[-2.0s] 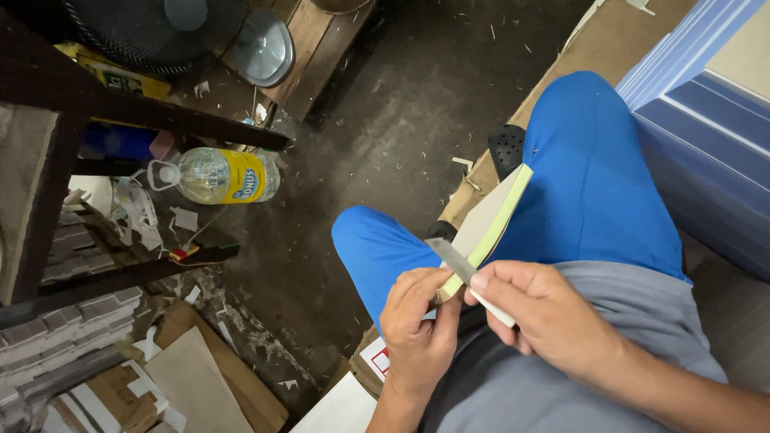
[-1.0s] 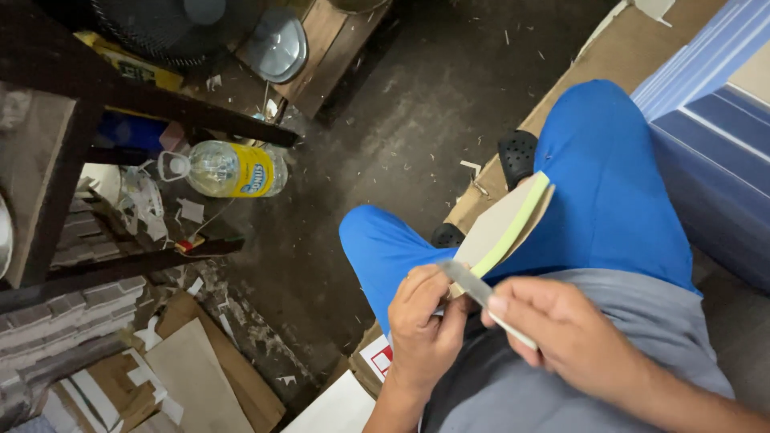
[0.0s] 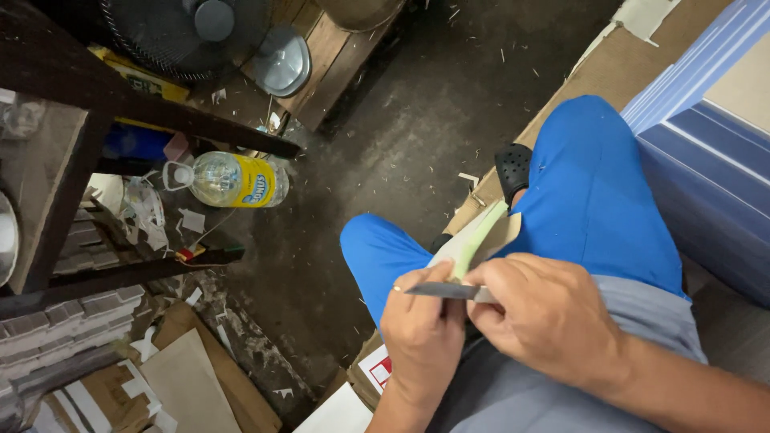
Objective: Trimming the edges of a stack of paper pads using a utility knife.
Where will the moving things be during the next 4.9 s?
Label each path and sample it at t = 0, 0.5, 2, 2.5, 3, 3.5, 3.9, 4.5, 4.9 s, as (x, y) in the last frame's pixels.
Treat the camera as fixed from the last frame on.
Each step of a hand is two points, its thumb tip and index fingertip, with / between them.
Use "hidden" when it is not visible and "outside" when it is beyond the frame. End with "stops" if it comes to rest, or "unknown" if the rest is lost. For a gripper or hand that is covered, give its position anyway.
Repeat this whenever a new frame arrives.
utility knife with white handle: (463, 292) (487, 204) (479, 268) (467, 305) (465, 310) (471, 289) (507, 291) (499, 209) (494, 159)
green paper pad with tan cover: (479, 241) (459, 245) (423, 209) (443, 214) (449, 210) (464, 212) (459, 221) (437, 240) (430, 226)
left hand: (455, 286)/(448, 263) (445, 273)/(431, 258) (418, 263)/(396, 225) (423, 271)/(400, 233) (425, 276)/(407, 235) (454, 271)/(422, 237) (446, 281)/(426, 233) (427, 271)/(422, 236) (367, 219)/(387, 190)
right hand: (476, 301)/(481, 289) (482, 214)/(478, 202) (499, 293)/(482, 311) (479, 315)/(464, 332) (476, 321)/(462, 333) (480, 300)/(460, 312) (476, 293)/(478, 267) (471, 219)/(461, 209) (457, 170)/(440, 172)

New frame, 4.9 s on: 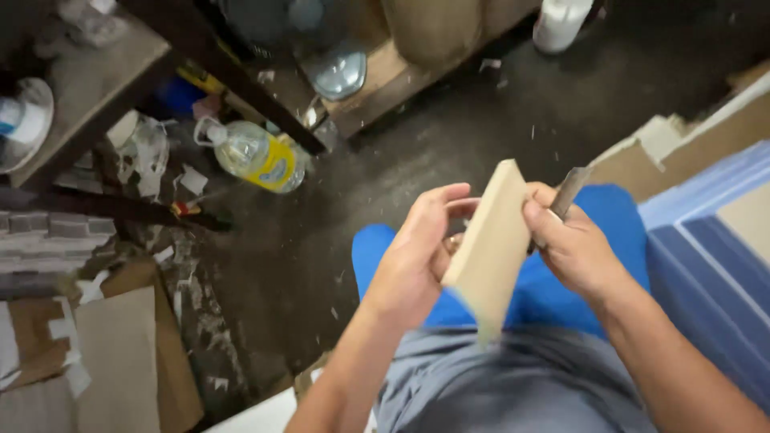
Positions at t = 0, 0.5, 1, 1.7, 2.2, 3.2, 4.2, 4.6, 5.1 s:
utility knife with white handle: (561, 207) (515, 211) (471, 227) (620, 155) (475, 283) (482, 288) stops
green paper pad with tan cover: (491, 247) (513, 309) (523, 321) (438, 238) (485, 233) (513, 240) (512, 240) (517, 239) (512, 233)
left hand: (453, 221)/(469, 202) (480, 231)/(468, 193) (425, 211)/(444, 207) (421, 247)/(423, 236) (440, 259)/(437, 251) (460, 276)/(458, 259) (461, 286)/(459, 265) (464, 289)/(460, 269) (469, 286)/(467, 267)
right hand: (525, 206)/(503, 204) (496, 212)/(482, 236) (458, 259)/(446, 278) (610, 179)/(607, 180) (493, 281)/(472, 304) (498, 295)/(477, 314) stops

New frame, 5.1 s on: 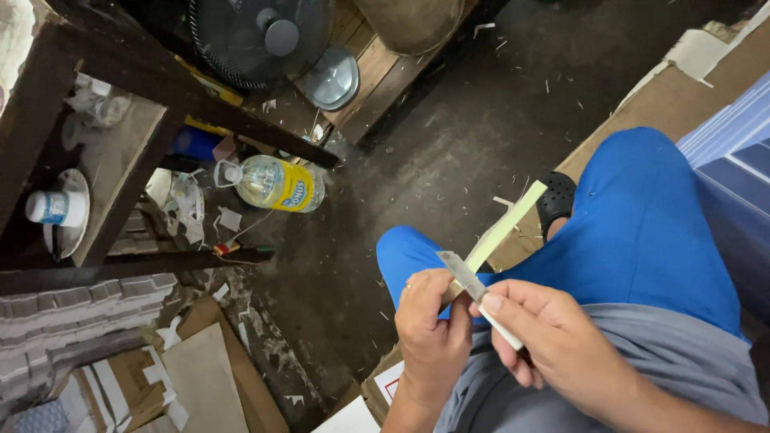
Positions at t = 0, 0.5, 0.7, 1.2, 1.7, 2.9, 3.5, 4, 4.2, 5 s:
utility knife with white handle: (479, 296) (482, 298) (479, 293) (478, 285) (487, 296) (482, 293) (484, 292) (490, 283) (485, 283) (480, 290)
green paper pad with tan cover: (498, 233) (479, 226) (486, 226) (487, 223) (488, 225) (496, 227) (498, 231) (526, 255) (519, 247) (514, 247)
left hand: (464, 295)/(455, 278) (457, 285)/(446, 263) (466, 289)/(447, 264) (474, 288)/(456, 263) (465, 286)/(452, 259) (476, 291)/(455, 262) (475, 296)/(462, 267) (477, 291)/(474, 272) (473, 290)/(472, 272) (466, 289)/(464, 267)
right hand: (494, 300)/(476, 318) (496, 304)/(474, 318) (492, 299)/(472, 315) (490, 290)/(473, 311) (497, 298)/(479, 317) (491, 299)/(472, 316) (495, 292)/(479, 313) (505, 284)/(494, 309) (501, 285)/(488, 311) (499, 299)/(487, 322)

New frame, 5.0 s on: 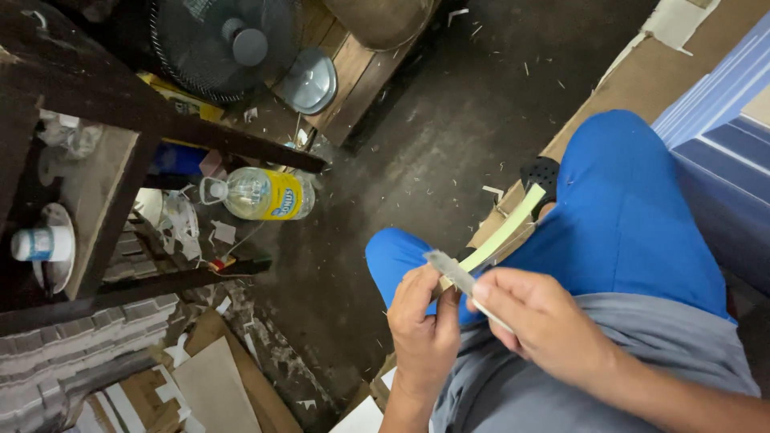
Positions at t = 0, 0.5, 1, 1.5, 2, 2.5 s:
utility knife with white handle: (468, 287) (489, 234) (479, 222) (579, 257) (691, 295) outside
green paper pad with tan cover: (496, 241) (470, 262) (460, 259) (483, 243) (549, 250) (628, 258)
left hand: (452, 288)/(447, 267) (453, 285)/(446, 266) (449, 290)/(444, 271) (437, 286)/(427, 254) unknown
right hand: (487, 294)/(479, 319) (483, 270)/(481, 254) (475, 244)/(483, 243) (544, 216)/(525, 202) (767, 289)/(701, 257) outside/(719, 300)

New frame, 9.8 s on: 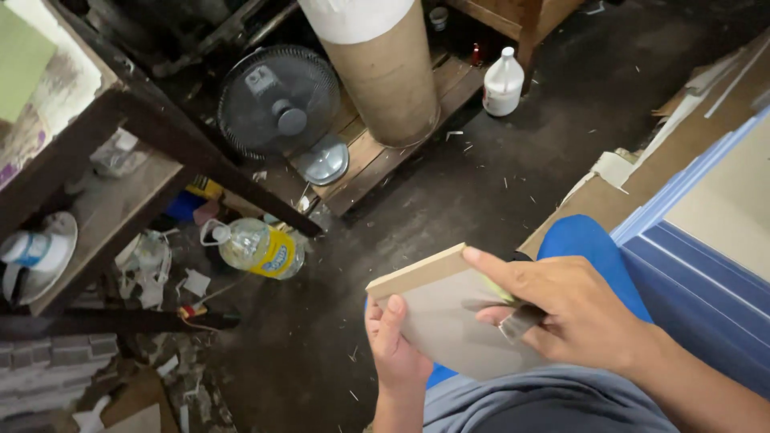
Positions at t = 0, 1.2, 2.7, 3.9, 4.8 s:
utility knife with white handle: (520, 322) (488, 340) (428, 360) (443, 370) (444, 363)
green paper pad with yellowish cover: (451, 313) (417, 307) (457, 305) (452, 289) (459, 286)
left hand: (395, 301)/(400, 282) (397, 339)/(394, 329) (418, 349)/(418, 325) (428, 343)/(418, 313) (439, 336)/(422, 310)
right hand: (492, 322)/(474, 243) (484, 368)/(468, 341) (442, 370)/(426, 388) (458, 381)/(439, 392) (451, 374)/(430, 385)

